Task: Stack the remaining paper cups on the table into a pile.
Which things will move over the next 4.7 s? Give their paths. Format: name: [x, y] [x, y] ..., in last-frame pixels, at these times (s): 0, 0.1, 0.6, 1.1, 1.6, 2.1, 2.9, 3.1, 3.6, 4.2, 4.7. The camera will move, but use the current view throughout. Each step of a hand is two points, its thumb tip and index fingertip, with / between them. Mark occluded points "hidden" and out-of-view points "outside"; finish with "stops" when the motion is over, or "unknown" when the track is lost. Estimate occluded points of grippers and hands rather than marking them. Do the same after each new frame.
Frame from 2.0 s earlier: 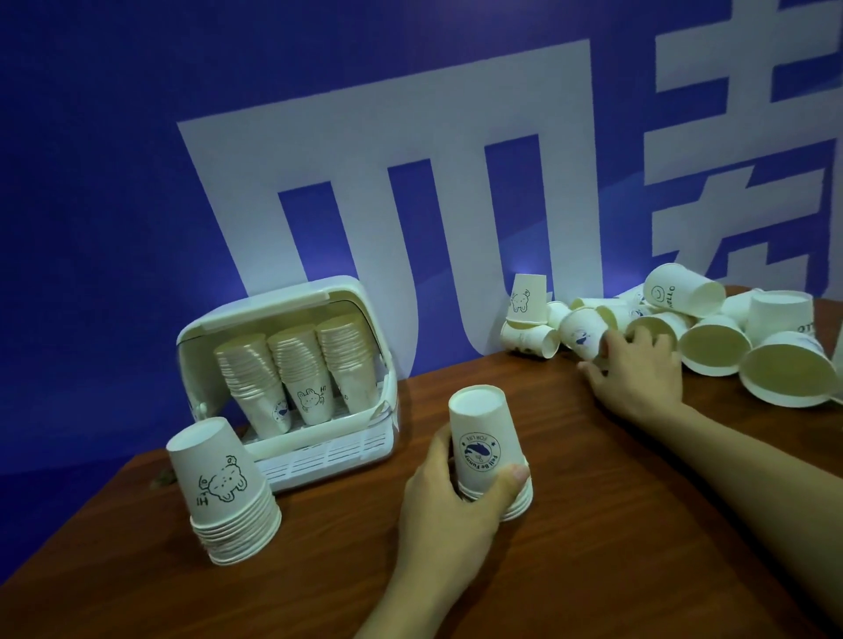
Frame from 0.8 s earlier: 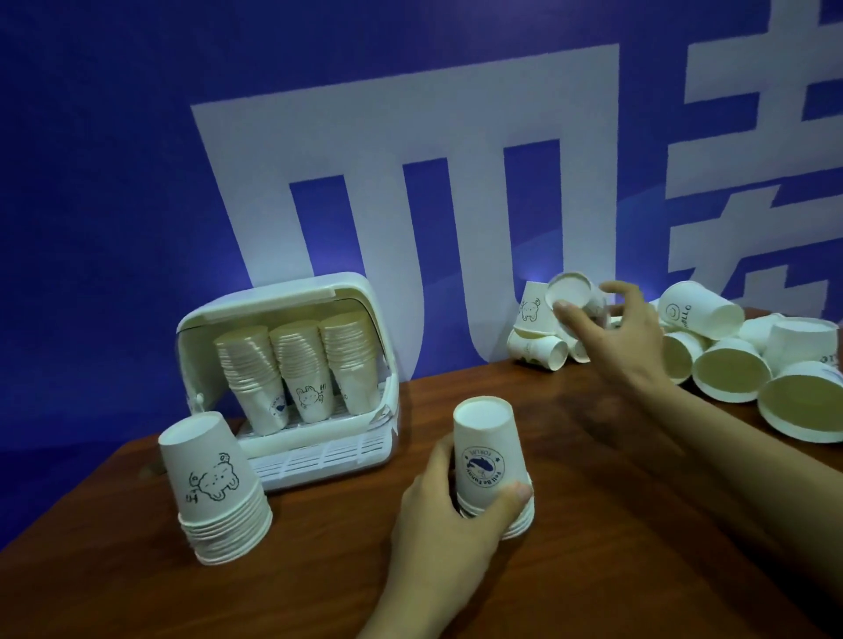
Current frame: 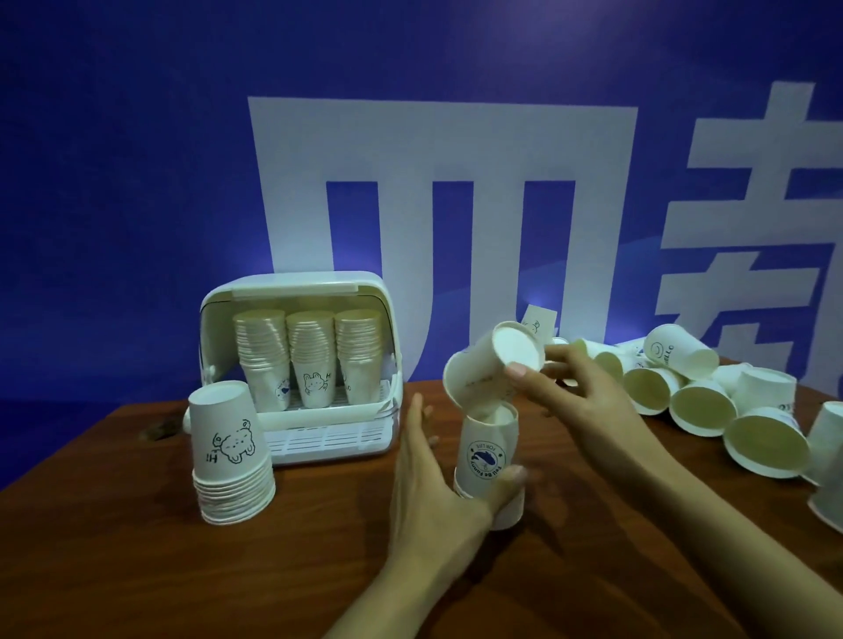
stack of white paper cups: [489, 468] [488, 471] [493, 486] [489, 506] [514, 517] [514, 519] [519, 509] [519, 515] [523, 532] stops
paper cup with whale logo: [491, 368] [488, 374] [496, 402] [478, 442] [503, 450] [504, 450] [506, 471] [510, 482] hidden hidden hidden
white printed paper cup: [767, 441] [767, 441] [767, 441] [767, 441] [683, 414] [594, 385] [513, 395] [521, 419] [519, 455] stops
paper cup with whale logo: [703, 407] [703, 407] [703, 407] [703, 407] [703, 407] [703, 407] [703, 407] [703, 407] [657, 406] [611, 382] [578, 387]
left hand: [531, 474]/[416, 381] [528, 475]/[425, 375] [530, 473]/[443, 380] [511, 464]/[468, 418] [531, 479]/[497, 430] [532, 478]/[497, 422] [538, 477]/[511, 431] [545, 483]/[486, 417] [547, 499]/[504, 440] [549, 499]/[508, 437] [550, 500]/[517, 438]
right hand: [522, 370]/[518, 352] [501, 391]/[512, 341] [506, 380]/[521, 366] [557, 395]/[567, 410] [663, 396]/[715, 379] [595, 363]/[613, 351] [497, 412]/[545, 331] [510, 427]/[528, 357] [639, 419]/[655, 379] [619, 368]/[630, 360] [573, 353]/[596, 306]

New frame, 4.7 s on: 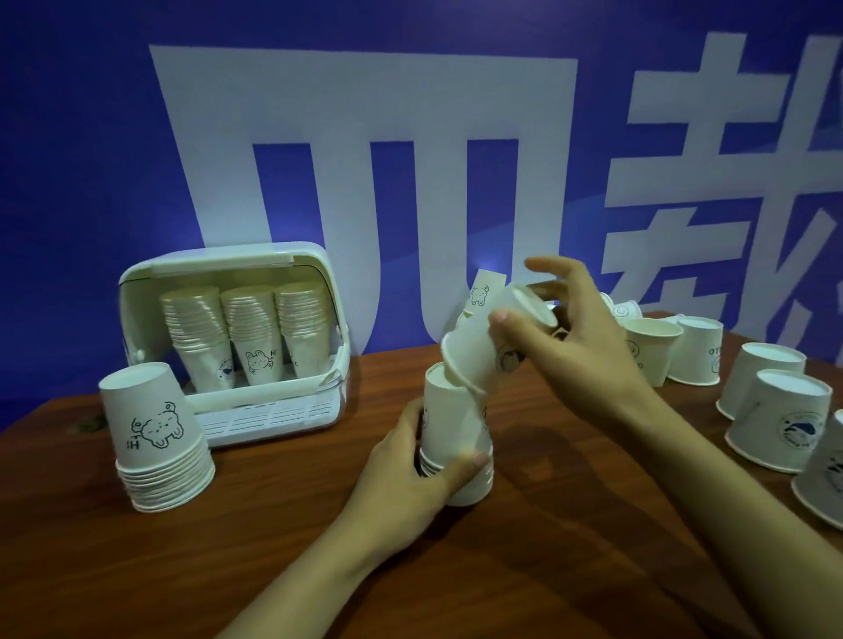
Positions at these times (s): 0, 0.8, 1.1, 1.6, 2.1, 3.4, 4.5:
stack of white paper cups: [465, 485] [456, 482] [457, 479] [457, 480] [458, 480] [452, 479] [518, 519]
paper cup with whale logo: [495, 339] [458, 402] [460, 401] [464, 394] [459, 396] hidden hidden
HELLO smiley paper cup: [649, 349] [649, 349] [649, 349] [594, 371] [569, 379] [436, 390] [525, 448]
left hand: [485, 453]/[455, 397] [471, 445]/[446, 398] [471, 448]/[444, 398] [473, 445]/[445, 396] [473, 447]/[444, 395] [471, 444]/[429, 383] [540, 482]/[498, 410]
right hand: [499, 307]/[522, 259] [474, 365]/[474, 329] [605, 371]/[634, 314] [577, 368]/[624, 373] [577, 360]/[573, 377] [441, 394]/[448, 365] [784, 460]/outside

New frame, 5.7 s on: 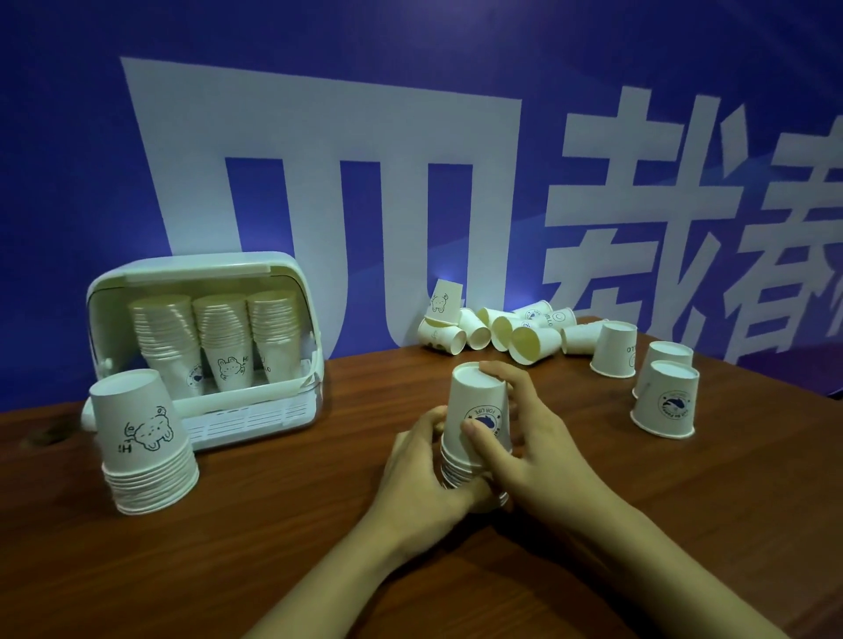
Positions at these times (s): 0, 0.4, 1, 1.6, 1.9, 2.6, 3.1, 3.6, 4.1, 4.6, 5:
stack of white paper cups: [464, 474] [443, 461] [270, 442] [206, 469] stops
paper cup with whale logo: [476, 412] [459, 405] [256, 392] [196, 406] stops
paper cup with whale logo: [666, 399] [666, 399] [666, 399] [666, 399] [666, 399] [475, 466] [457, 438] [441, 437] hidden hidden hidden
paper cup with panda print: [661, 358] [661, 358] [661, 358] [661, 358] [661, 358] [661, 358] [654, 371] [461, 364] [443, 428] [508, 423] [506, 419]
left hand: [499, 483]/[461, 404] [483, 450]/[442, 399] [294, 421]/[227, 419] [269, 427]/[263, 433] [397, 438]/[387, 456] [482, 478]/[445, 401] [465, 461]/[433, 411] [448, 457]/[405, 404] [447, 464]/[414, 406] [480, 456]/[456, 400] [485, 458]/[460, 398]
right hand: [467, 426]/[480, 366] [470, 430]/[511, 356] [483, 426]/[489, 401] [493, 435]/[490, 428] [657, 392]/[753, 358] [458, 504]/[449, 423] [624, 372]/[675, 357] [438, 374]/[454, 322] [431, 434]/[431, 400] [594, 354]/[664, 319] [588, 344]/[610, 326]

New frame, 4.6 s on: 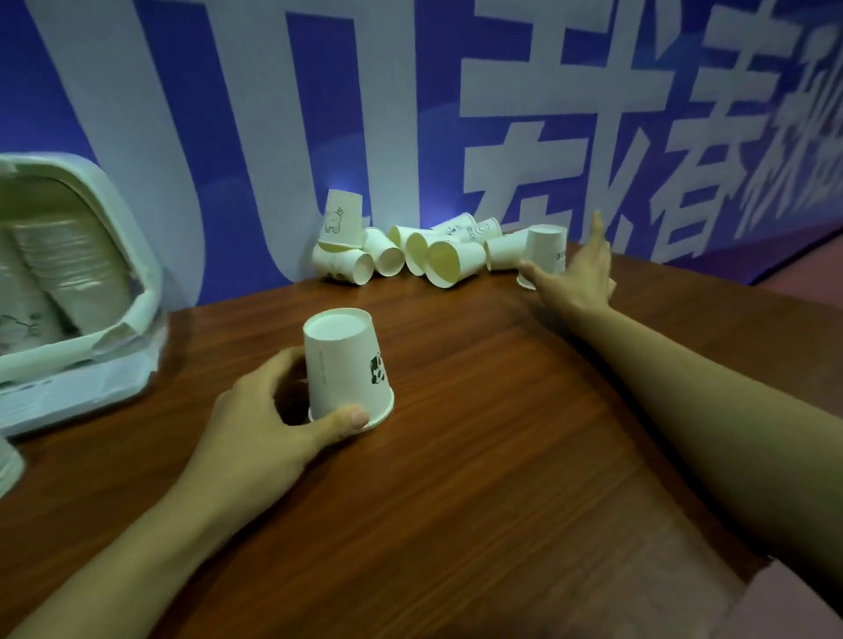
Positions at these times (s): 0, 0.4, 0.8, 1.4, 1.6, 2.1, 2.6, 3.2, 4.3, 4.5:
paper cup with panda print: [346, 369] [338, 355] [285, 398] hidden hidden hidden hidden hidden hidden hidden
HELLO smiley paper cup: [544, 254] [529, 252] [328, 274] [324, 359] [350, 350] [348, 346] [351, 347] [336, 348] [307, 331] [308, 334]
paper cup with bear drawing: [454, 261] [454, 261] [454, 261] [454, 261] [454, 261] [448, 262] [430, 296] [309, 293] [309, 293] [242, 290]
left hand: [368, 412]/[338, 340] [375, 413]/[343, 337] [372, 403]/[292, 316] [347, 376]/[314, 322] [363, 399]/[328, 342] [368, 393]/[336, 334] [374, 389]/[340, 339] [365, 384]/[330, 330] [343, 379]/[306, 338] [344, 381]/[306, 338]
right hand: [521, 267]/[598, 217] [514, 255]/[539, 231] [353, 260]/[366, 218] [368, 281]/[342, 308] [397, 271]/[381, 263] [428, 278]/[446, 224] [428, 250]/[453, 291] [334, 275]/[338, 250] [287, 312]/[298, 279] [276, 322]/[272, 268]

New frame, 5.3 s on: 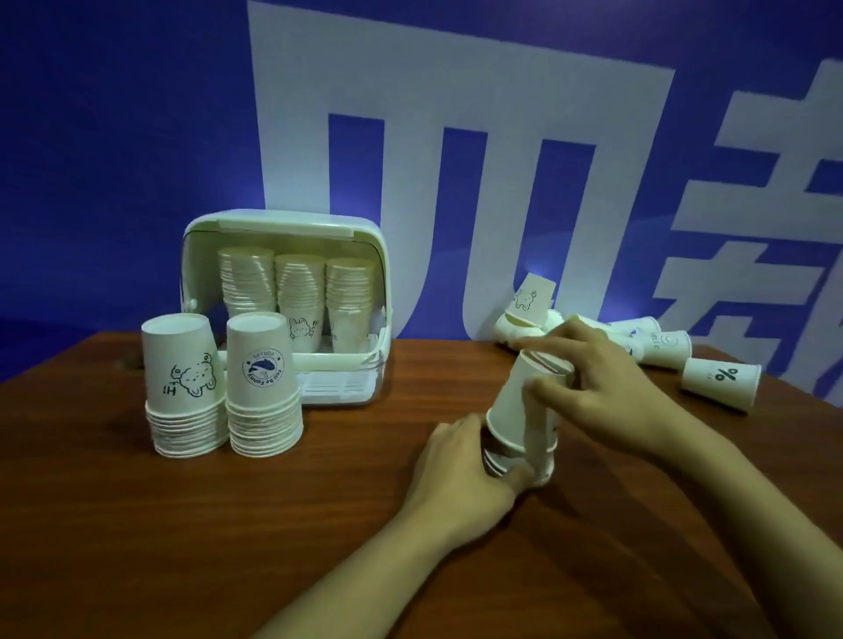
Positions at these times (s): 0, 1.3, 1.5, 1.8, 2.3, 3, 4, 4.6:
paper cup with bear drawing: [529, 402] [539, 439] hidden hidden hidden hidden hidden hidden
paper cup with percent sign: [721, 383] [567, 343] [530, 398] [514, 422] [518, 426] [518, 424] hidden hidden
paper cup with whale logo: [624, 347] [624, 347] [624, 347] [624, 347] [606, 349] [625, 376] [520, 411] [518, 416]
left hand: [535, 463]/[503, 419] [558, 475]/[516, 397] [573, 485]/[500, 379] [540, 459]/[505, 394] [547, 460]/[515, 403] [546, 461]/[520, 405] [547, 452]/[509, 391] [543, 459]/[508, 406]
right hand: [522, 378]/[510, 340] [565, 345]/[567, 333] [521, 406]/[531, 378] [513, 438]/[515, 404] [602, 353]/[618, 330] [608, 355]/[636, 366] [517, 433]/[524, 375] [538, 366]/[552, 353]

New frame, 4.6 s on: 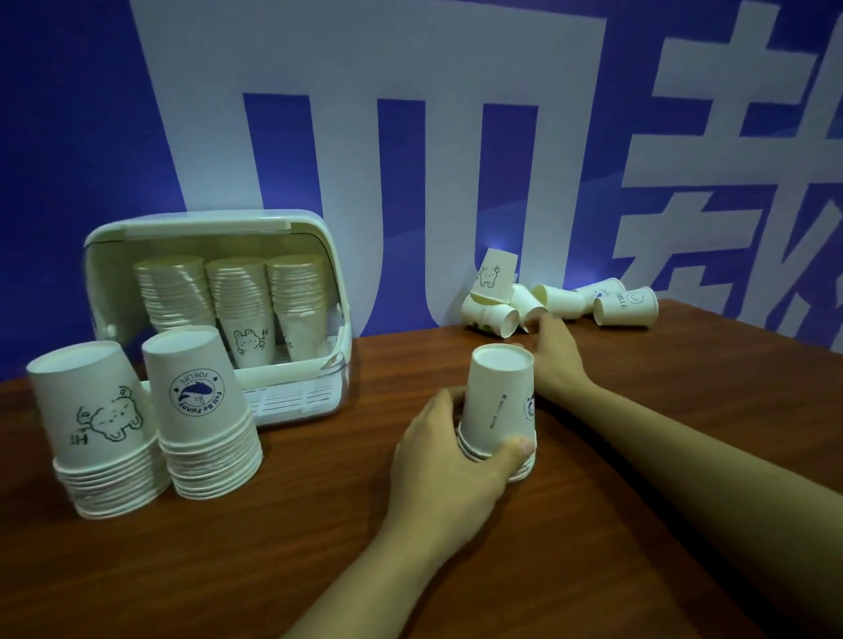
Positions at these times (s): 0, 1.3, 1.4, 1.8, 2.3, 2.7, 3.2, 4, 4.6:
paper cup with whale logo: [499, 399] [505, 392] [504, 393] [504, 387] [500, 382] [488, 384] hidden hidden hidden
paper cup with bear drawing: [494, 275] [494, 275] [494, 275] [494, 275] [519, 264] [601, 72] [420, 322] [382, 304] hidden
paper cup with green print: [497, 319] [497, 319] [497, 319] [497, 319] [497, 319] [497, 319] [497, 319] [455, 276] [405, 349]
left hand: [532, 441]/[486, 389] [535, 443]/[490, 383] [536, 442]/[489, 382] [544, 441]/[495, 376] [531, 443]/[480, 376] [521, 421]/[479, 385] [476, 404]/[441, 361] [446, 379]/[397, 351] [451, 371]/[371, 338]
right hand: [511, 342]/[524, 326] [483, 320]/[523, 271] [479, 323]/[517, 273] [477, 306]/[512, 265] [490, 295]/[525, 280] [473, 319]/[487, 264] [440, 385]/[448, 342] [447, 292]/[473, 267] [404, 350]/[393, 332]

